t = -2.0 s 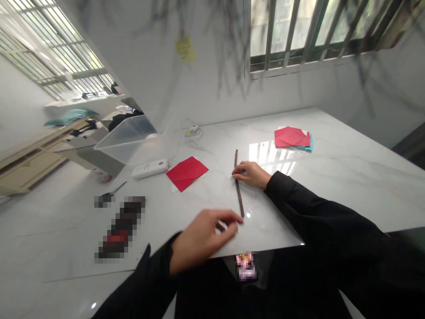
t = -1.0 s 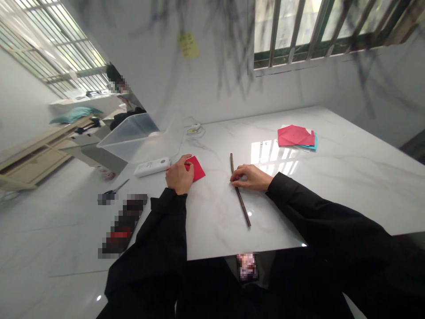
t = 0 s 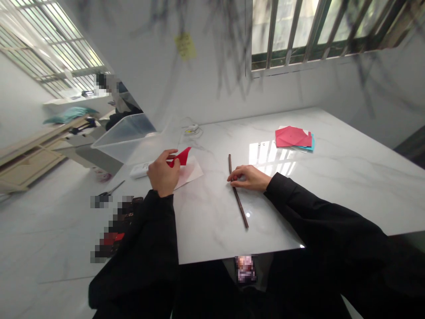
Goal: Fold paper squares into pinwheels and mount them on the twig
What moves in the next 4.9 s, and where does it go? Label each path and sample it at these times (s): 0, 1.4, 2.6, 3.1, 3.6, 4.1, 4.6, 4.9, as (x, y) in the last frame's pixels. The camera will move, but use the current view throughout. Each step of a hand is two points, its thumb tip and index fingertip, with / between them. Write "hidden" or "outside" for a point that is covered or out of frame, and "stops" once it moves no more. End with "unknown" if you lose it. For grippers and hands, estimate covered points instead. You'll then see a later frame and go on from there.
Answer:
red paper square: (179, 159) (232, 168) (241, 162) (241, 161) (237, 160) (236, 160) (232, 159) (232, 160)
left hand: (178, 160)/(177, 151) (230, 166)/(232, 164) (228, 165)/(225, 152) (241, 178)/(240, 169) (241, 173)/(236, 157) (237, 169)/(226, 154) (232, 166)/(228, 162) (233, 166)/(229, 162)
right hand: (231, 184)/(228, 182) (235, 164)/(232, 165) (239, 158)/(239, 161) (240, 158)/(240, 160) (237, 163)/(236, 164) (236, 162)/(235, 165) (235, 163)/(234, 167) (234, 166)/(233, 167)

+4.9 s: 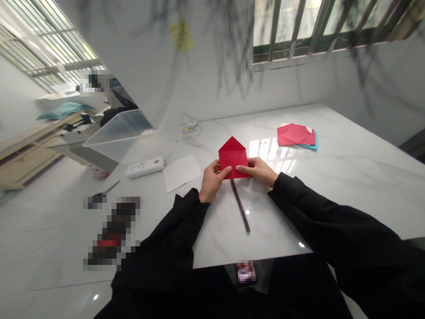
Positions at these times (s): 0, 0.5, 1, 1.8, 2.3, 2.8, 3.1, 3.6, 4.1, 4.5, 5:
red paper square: (233, 160) (234, 168) (232, 172) (231, 172) (231, 171) (233, 171) (235, 167) (235, 169) (235, 169) (230, 167) (227, 166)
left hand: (233, 167)/(229, 162) (224, 163)/(221, 158) (227, 163)/(223, 158) (233, 169)/(229, 164) (232, 167)/(230, 163) (234, 168)/(232, 162) (237, 171)/(231, 158) (235, 169)/(232, 161) (235, 169)/(232, 162) (230, 166)/(227, 161) (227, 166)/(224, 162)
right hand: (235, 167)/(234, 167) (235, 172)/(233, 171) (234, 176)/(231, 174) (235, 163)/(234, 168) (236, 165)/(236, 169) (233, 169)/(234, 172) (235, 167)/(234, 167) (235, 165)/(237, 168) (235, 165)/(240, 169) (258, 150)/(261, 147) (262, 142)/(262, 142)

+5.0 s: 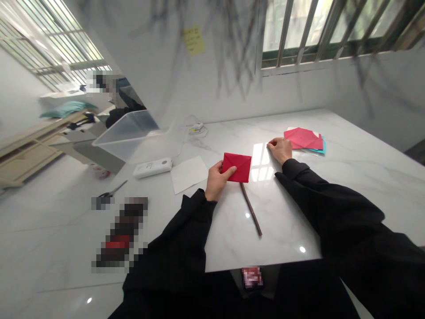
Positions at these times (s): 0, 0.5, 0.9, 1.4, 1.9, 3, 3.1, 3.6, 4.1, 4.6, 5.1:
small metal pin: hidden hidden (254, 157) (247, 161) (243, 169) (243, 167) (243, 168) hidden hidden hidden hidden
left hand: (238, 167)/(234, 163) (239, 167)/(234, 163) (239, 166)/(235, 162) (242, 167)/(238, 163) (244, 168)/(241, 164) (246, 170)/(243, 163) stops
right hand: (269, 144)/(269, 144) (259, 154)/(262, 155) (255, 156)/(256, 155) (248, 161)/(248, 162) (244, 169)/(243, 170) (244, 168)/(244, 169) (244, 168)/(244, 168) (244, 168)/(245, 165) (244, 169)/(245, 156) (243, 169)/(247, 164) (243, 170)/(247, 167)

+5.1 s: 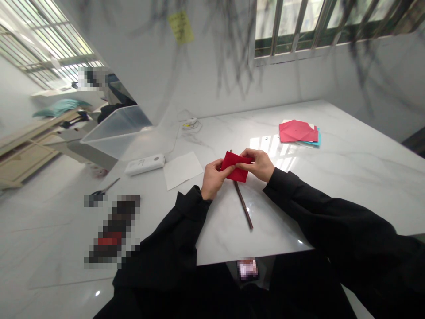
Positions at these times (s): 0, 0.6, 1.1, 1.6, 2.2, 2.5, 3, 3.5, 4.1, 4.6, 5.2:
red paper square: (236, 167) (236, 167) (240, 163) (249, 162) (248, 163) (252, 163) (255, 165) (254, 166) (257, 165) (251, 164) (245, 158)
brown twig: (239, 191) (239, 191) (239, 191) (237, 192) (246, 214) (247, 215) stops
left hand: (238, 166)/(235, 161) (238, 166)/(234, 162) (229, 156)/(229, 160) (234, 161)/(231, 157) (242, 172)/(243, 163) (249, 178)/(248, 156) (255, 186)/(250, 161) (255, 188)/(250, 161) (256, 188)/(251, 162) (254, 186)/(249, 160) (253, 178)/(246, 157)
right hand: (235, 165)/(239, 162) (235, 166)/(238, 162) (239, 163)/(241, 159) (250, 162)/(250, 158) (250, 163)/(251, 158) (253, 163)/(252, 158) (254, 162)/(257, 158) (253, 164)/(255, 160) (253, 163)/(256, 160) (252, 164)/(249, 157) (246, 157)/(244, 151)

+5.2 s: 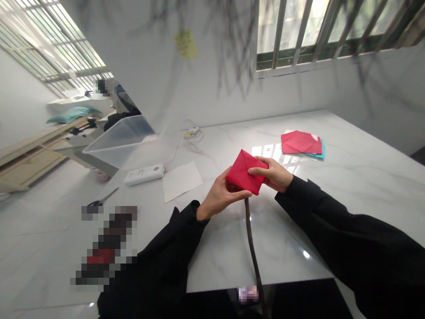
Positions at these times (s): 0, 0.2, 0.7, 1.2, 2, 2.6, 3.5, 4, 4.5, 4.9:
red paper square: (246, 172) (246, 172) (253, 162) (246, 156) (238, 152) (239, 153) stops
brown twig: (250, 237) (252, 236) (253, 234) (245, 216) (240, 208) (240, 208) (233, 210) stops
small metal pin: hidden hidden hidden (247, 156) (238, 152) (239, 152) stops
left hand: (254, 195)/(247, 170) (255, 194)/(248, 171) (256, 196)/(255, 182) (247, 188)/(246, 180) (242, 182)/(239, 175) stops
right hand: (247, 171)/(246, 164) (247, 171)/(246, 164) (253, 162)/(256, 157) (257, 152)/(258, 151) (261, 149)/(256, 162) (258, 153)/(256, 159) (263, 165)/(259, 171) (264, 162)/(258, 154) (263, 163)/(257, 162) (261, 165)/(258, 171)

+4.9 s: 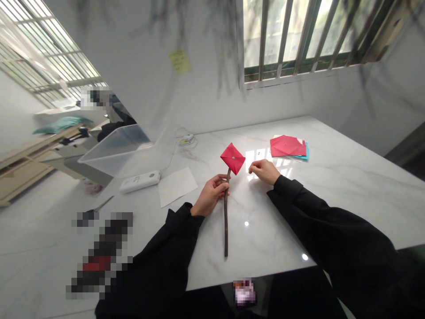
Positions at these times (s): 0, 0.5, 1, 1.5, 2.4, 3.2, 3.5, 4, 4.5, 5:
red paper square: (233, 159) (234, 160) (235, 160) (235, 161) (236, 162) (233, 160) (233, 160) (232, 159) (224, 154) (211, 157)
brown twig: (226, 209) (223, 211) (223, 212) (223, 213) (224, 214) (223, 213) (224, 212) (226, 210) (233, 202) (236, 195)
small metal pin: (234, 158) (235, 159) (235, 160) (235, 160) (237, 162) (235, 160) (235, 160) (232, 159) (225, 154) (211, 155)
left hand: (231, 186)/(230, 179) (231, 187)/(230, 181) (231, 188)/(231, 182) (231, 189)/(231, 182) (232, 190)/(232, 183) (231, 188)/(230, 182) (232, 187)/(230, 181) (231, 186)/(229, 180) (231, 182)/(229, 176) (221, 176)/(219, 173)
right hand: (252, 168)/(250, 174) (255, 167)/(253, 174) (256, 166)/(248, 160) (256, 166)/(250, 162) (256, 167)/(250, 158) (252, 173)/(244, 170) (252, 172)/(245, 172) (251, 172)/(248, 176) (238, 180)/(236, 184) (231, 198)/(234, 203)

